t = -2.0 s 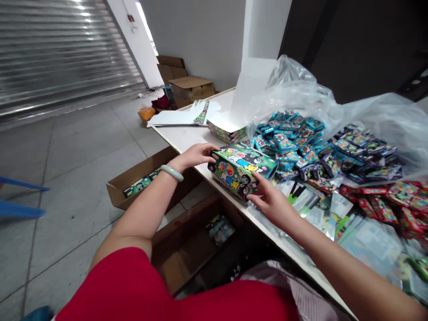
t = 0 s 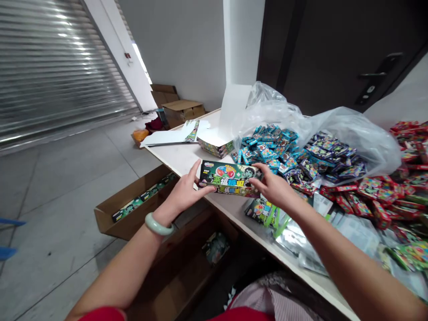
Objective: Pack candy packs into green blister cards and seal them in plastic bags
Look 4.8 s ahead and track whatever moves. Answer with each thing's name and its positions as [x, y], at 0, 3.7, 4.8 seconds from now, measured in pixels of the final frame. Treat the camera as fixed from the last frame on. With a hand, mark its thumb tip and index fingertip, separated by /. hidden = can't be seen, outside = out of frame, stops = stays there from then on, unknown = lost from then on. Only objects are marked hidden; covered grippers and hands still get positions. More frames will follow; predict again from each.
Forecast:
filled green candy display box: [229, 177] hidden [237, 172]
right hand: [248, 180]/[251, 167] outside [243, 175]/[245, 170]

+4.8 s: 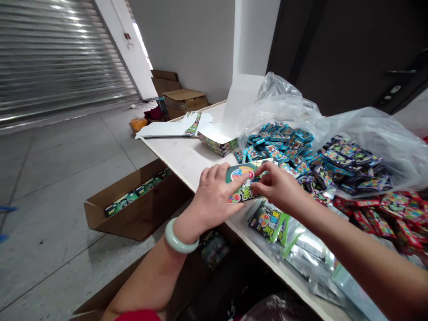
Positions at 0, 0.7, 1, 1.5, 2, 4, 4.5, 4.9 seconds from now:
filled green candy display box: [245, 180] [245, 179] [244, 186] [257, 214] [231, 222] hidden hidden [173, 241]
left hand: [245, 203]/[249, 174] [242, 203]/[236, 165] [246, 208]/[237, 165] [253, 255]/[247, 213] [187, 240]/[210, 235] unknown
right hand: [252, 185]/[255, 178] [246, 216]/[246, 178] [236, 217]/[241, 177] [287, 194]/[269, 202] unknown

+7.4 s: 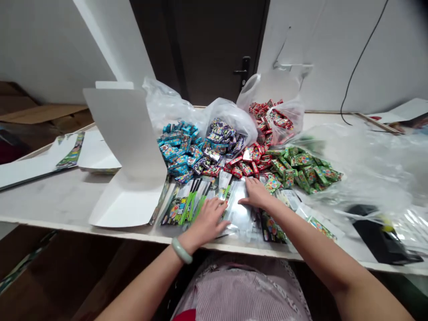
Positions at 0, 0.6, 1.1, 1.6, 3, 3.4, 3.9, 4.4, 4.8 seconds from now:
green blister card in clear sleeve: [239, 203] [250, 206] [256, 211] [253, 220] [226, 222] [209, 234] [190, 244] [221, 220] [252, 216]
left hand: [227, 223]/[227, 208] [228, 225]/[240, 223] [229, 240]/[242, 232] [239, 210]/[236, 212] [226, 207]/[230, 210] [211, 227]/[214, 212] [193, 218]/[200, 209] [217, 198]/[213, 186] [235, 204]/[234, 193]
right hand: [240, 202]/[243, 180] [262, 219]/[258, 212] [263, 218]/[263, 211] [246, 235]/[243, 237] [239, 197]/[235, 187] [225, 219]/[225, 221] [219, 224]/[229, 192] [232, 221]/[239, 223] [254, 204]/[254, 192]

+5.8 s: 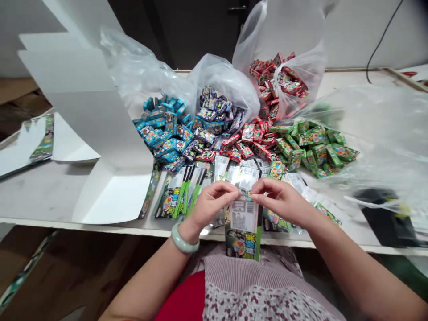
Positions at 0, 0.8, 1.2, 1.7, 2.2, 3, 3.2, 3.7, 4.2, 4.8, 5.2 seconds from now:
green blister card in clear sleeve: [243, 227] [242, 223] [242, 223] [244, 221] [242, 222] [247, 217] [248, 217] [249, 218] [249, 224] stops
left hand: [237, 192]/[237, 196] [238, 200]/[235, 196] [237, 201]/[232, 197] [234, 198]/[227, 193] [233, 198]/[227, 188] [238, 193]/[237, 192] [237, 192]/[235, 191] [238, 191]/[237, 190] [246, 198]/[246, 198] [249, 200]/[244, 198] [248, 205]/[249, 194]
right hand: [252, 196]/[254, 199] [257, 201]/[253, 199] [256, 201]/[252, 201] [257, 199]/[254, 196] [257, 199]/[253, 196] [269, 199]/[264, 188] [328, 196]/[320, 195] [337, 202]/[335, 203] [262, 196]/[264, 200] [248, 193]/[254, 197] unknown

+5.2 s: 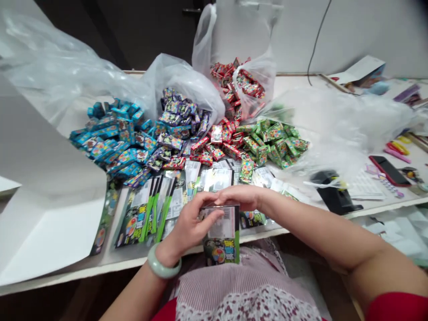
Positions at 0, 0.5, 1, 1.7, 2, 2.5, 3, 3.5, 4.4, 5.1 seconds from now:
green blister card in clear sleeve: [222, 234] [176, 198] [188, 203] [196, 200] [196, 208] [192, 202] [185, 202] [182, 207] [192, 214] [169, 208]
green candy pack: [247, 169] [247, 170] [247, 178] [231, 180] [224, 204] hidden hidden hidden hidden hidden
red candy pack: hidden hidden hidden hidden hidden hidden [242, 157] [240, 187] [219, 205] hidden
left hand: [220, 211]/[220, 200] [148, 194]/[140, 190] [169, 208]/[155, 189] [195, 221]/[189, 182] [195, 226]/[191, 187] [191, 221]/[185, 187] [185, 220]/[176, 188] [185, 225]/[176, 190] [191, 233]/[188, 193] [174, 230]/[156, 191]

